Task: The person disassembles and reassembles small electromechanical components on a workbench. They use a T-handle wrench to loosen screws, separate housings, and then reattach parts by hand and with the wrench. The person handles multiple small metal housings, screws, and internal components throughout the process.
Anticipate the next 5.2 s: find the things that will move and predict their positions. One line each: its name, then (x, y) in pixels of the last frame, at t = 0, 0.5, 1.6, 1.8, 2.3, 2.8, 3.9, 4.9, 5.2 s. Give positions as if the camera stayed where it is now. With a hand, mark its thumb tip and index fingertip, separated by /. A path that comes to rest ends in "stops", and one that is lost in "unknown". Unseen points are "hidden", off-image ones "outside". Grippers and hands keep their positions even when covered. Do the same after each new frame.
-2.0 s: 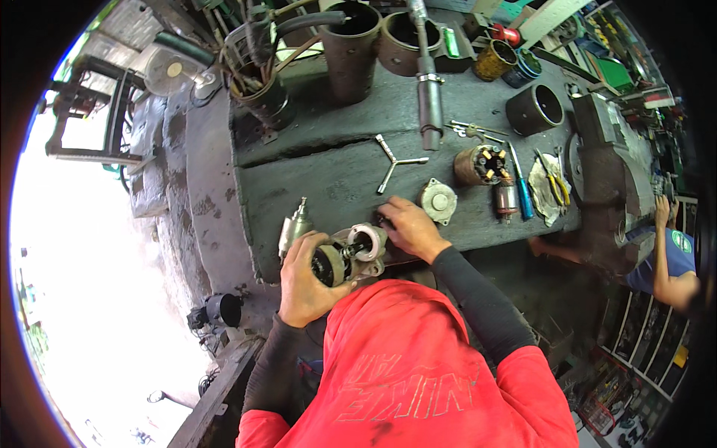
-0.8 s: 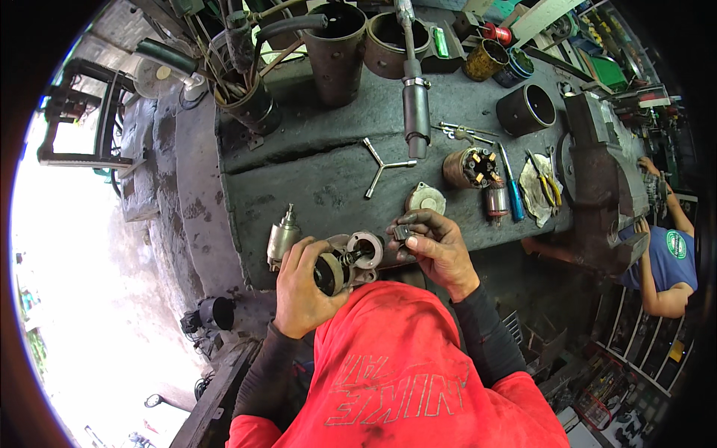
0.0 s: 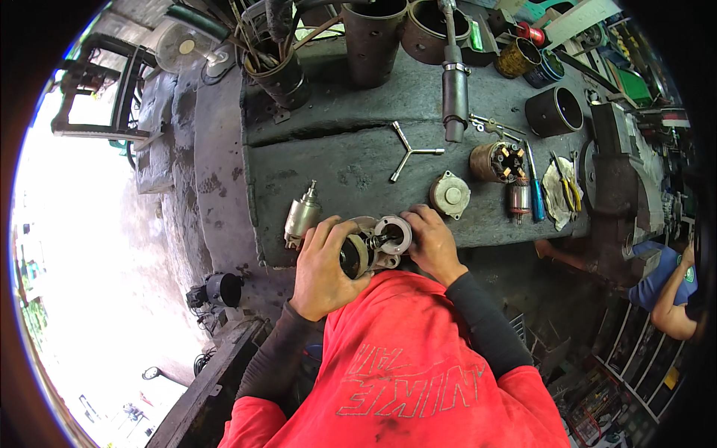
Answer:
starter drive gear assembly with round drum: (354, 255) (364, 256) (356, 252) (357, 248) (330, 246) (379, 246) (386, 251) stops
cast metal starter nose housing: (388, 239) (376, 230) (374, 231) (379, 235) (369, 239) (406, 229) (404, 232) (415, 239) (414, 240)
small metal coil spring: hidden hidden hidden (392, 226) (458, 201) (407, 239) hidden (423, 243) (451, 223)
left hand: (366, 272)/(352, 227) (370, 271)/(361, 226) (369, 273)/(359, 221) (366, 269)/(358, 217) (348, 269)/(334, 218) (381, 265)/(378, 216) (384, 267)/(389, 221) stops
right hand: (408, 236)/(404, 216) (396, 262)/(390, 227) (383, 260)/(379, 233) (399, 239)/(397, 215) (468, 206)/(463, 194) (416, 254)/(420, 228) (409, 260)/(409, 236) (426, 256)/(434, 230) (450, 227)/(452, 214)

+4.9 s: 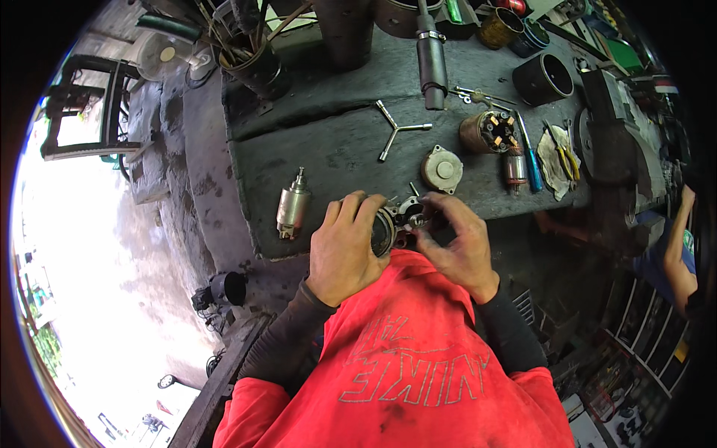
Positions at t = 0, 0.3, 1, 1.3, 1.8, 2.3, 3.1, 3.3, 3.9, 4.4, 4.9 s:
starter drive gear assembly with round drum: (382, 232) (377, 232) (363, 230) (349, 233) (351, 231) (342, 233) (310, 223) (294, 226) (298, 225) (309, 220) (320, 222)
cast metal starter nose housing: (408, 217) (408, 217) (385, 226) (375, 241) (389, 225) (380, 227) (360, 225) (341, 230) (351, 226) (349, 210) (357, 210)
small metal coil spring: (417, 221) (443, 197) hidden hidden hidden (496, 79) stops
left hand: (380, 250)/(378, 200) (382, 252)/(375, 201) (374, 250)/(360, 197) (360, 254)/(351, 200) (357, 256)/(348, 196) (354, 257)/(338, 195) (333, 256)/(312, 189) (320, 265)/(293, 186) (331, 269)/(302, 181) (329, 240)/(306, 191) (339, 240)/(313, 194)
right hand: (421, 233)/(426, 206) (443, 201)/(444, 188) (399, 227)/(400, 225) (384, 236)/(387, 231) (508, 109)/(511, 87) (516, 70)/(522, 54) (345, 254)/(348, 197) (335, 259)/(346, 201) (341, 261)/(354, 186) (409, 216)/(410, 185) (396, 213)/(405, 198)

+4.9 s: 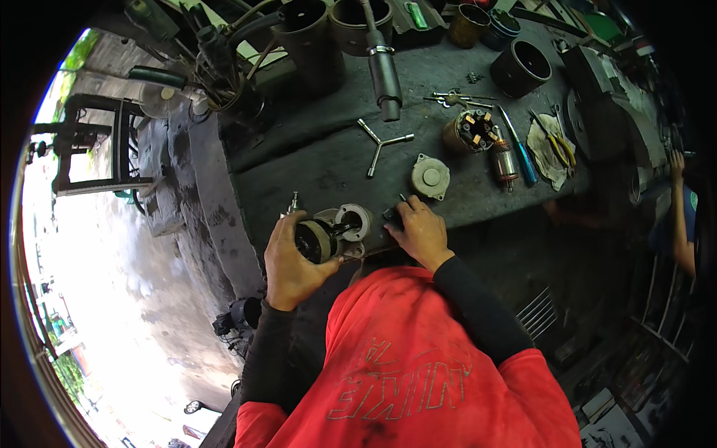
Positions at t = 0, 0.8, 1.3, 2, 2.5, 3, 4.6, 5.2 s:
starter drive gear assembly with round drum: (315, 241) (324, 243) (343, 243) (348, 246) stops
cast metal starter nose housing: (348, 226) (356, 232) (354, 226) (367, 229) (376, 228) (375, 230) (381, 233) (377, 229)
small dark rubber block: (389, 214) (363, 232) hidden hidden hidden (372, 239) hidden hidden
left hand: (335, 256)/(305, 215) (338, 260)/(314, 215) (355, 259)/(333, 214) (359, 263)/(355, 219) (359, 262)/(354, 220) (356, 262)/(352, 221) (360, 260)/(350, 223) (358, 258)/(346, 221)
right hand: (393, 225)/(400, 210) (377, 244)/(372, 218) (380, 245)/(377, 232) (390, 246)/(383, 235) (390, 254)/(379, 230) (386, 253)/(385, 223) (370, 245)/(381, 232) (370, 245)/(379, 232)

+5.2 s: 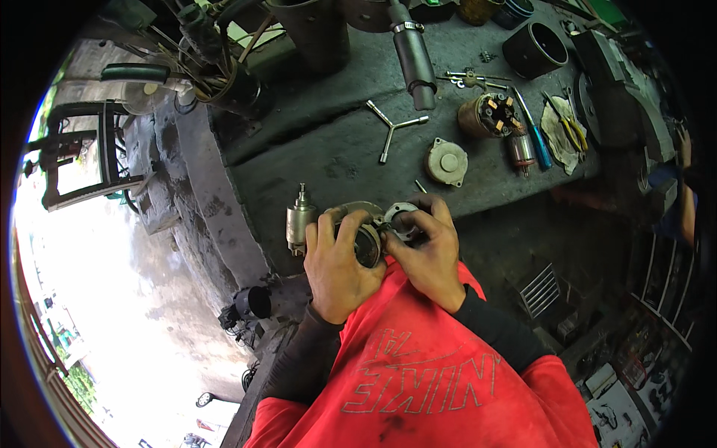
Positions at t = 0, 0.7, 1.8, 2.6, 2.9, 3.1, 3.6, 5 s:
starter drive gear assembly with round drum: (365, 245) (360, 246) (354, 246) (358, 242) (361, 237) (362, 236) (329, 240) (305, 236)
cast metal starter nose housing: (395, 222) (400, 225) (400, 223) (401, 225) (398, 231) (396, 231) (390, 230) (386, 179)
small dark rubber block: hidden (449, 268) (497, 72) hidden hidden hidden hidden hidden
dark forked shift lever: hidden hidden hidden hidden hidden hidden (369, 225) (279, 161)
left hand: (376, 253)/(364, 215) (372, 256)/(358, 217) (369, 257)/(349, 220) (373, 256)/(344, 212) (377, 252)/(343, 205) (376, 253)/(347, 207) (348, 253)/(318, 203) (316, 260)/(301, 190)
right hand: (389, 239)/(398, 224) (438, 273)/(465, 275) (495, 73)/(494, 71) (496, 121)/(494, 106) (397, 247)/(382, 193) (393, 243)/(380, 202) (390, 234)/(381, 194) (288, 167)/(268, 165)

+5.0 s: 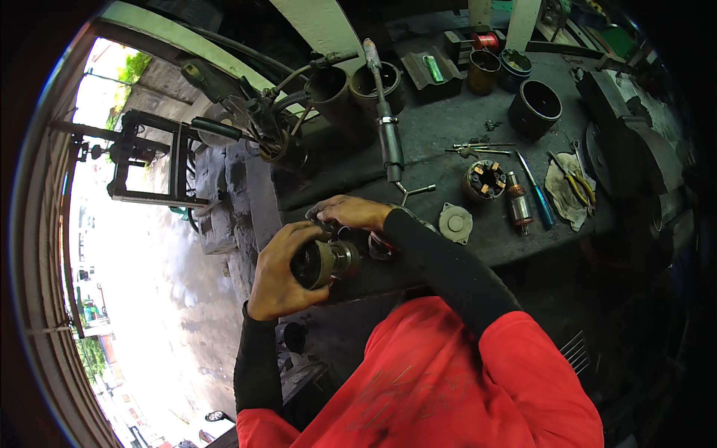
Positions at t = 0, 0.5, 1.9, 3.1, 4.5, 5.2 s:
starter drive gear assembly with round drum: (317, 263) (300, 304) (341, 275) (370, 257) (354, 263) (354, 263)
dark forked shift lever: (317, 213) (357, 233) (353, 244) (389, 250) (393, 258) (438, 226)
left hand: (323, 283)/(317, 232) (313, 314)/(290, 283) (355, 285)/(332, 257) (368, 261)/(350, 239) (381, 252)/(392, 246) (452, 228)/(452, 224)
right hand: (322, 218)/(309, 215) (361, 233)/(357, 226) (373, 248)/(371, 255) (402, 246)/(393, 254) (403, 247)/(397, 258) (466, 235)/(459, 231)

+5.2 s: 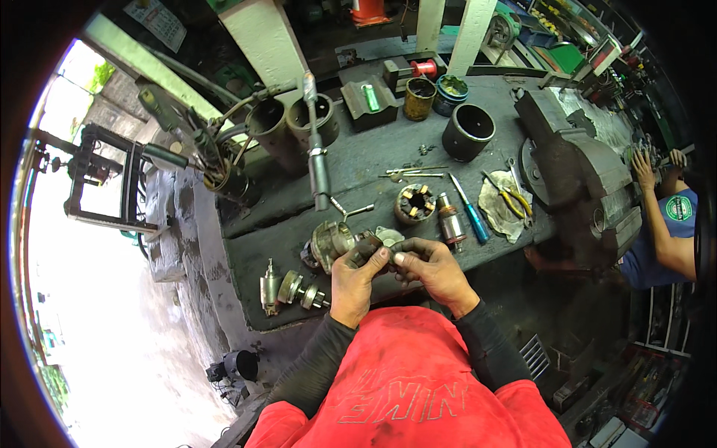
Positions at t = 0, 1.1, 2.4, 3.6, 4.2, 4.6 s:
starter drive gear assembly with round drum: (296, 289) (295, 289) (306, 287) (281, 281) (283, 269) (285, 267)
dark forked shift lever: (370, 249) (405, 153) (398, 155) stops
left hand: (383, 250)/(384, 246) (322, 306)/(304, 299) (318, 284)/(318, 283) (296, 278)/(305, 274) (318, 287)/(308, 269) (313, 286)/(306, 271)
right hand: (397, 255)/(391, 252) (422, 153)/(422, 146) (348, 299)/(350, 286) (323, 311)/(323, 278) (317, 307)/(326, 293) (339, 282)/(336, 299)

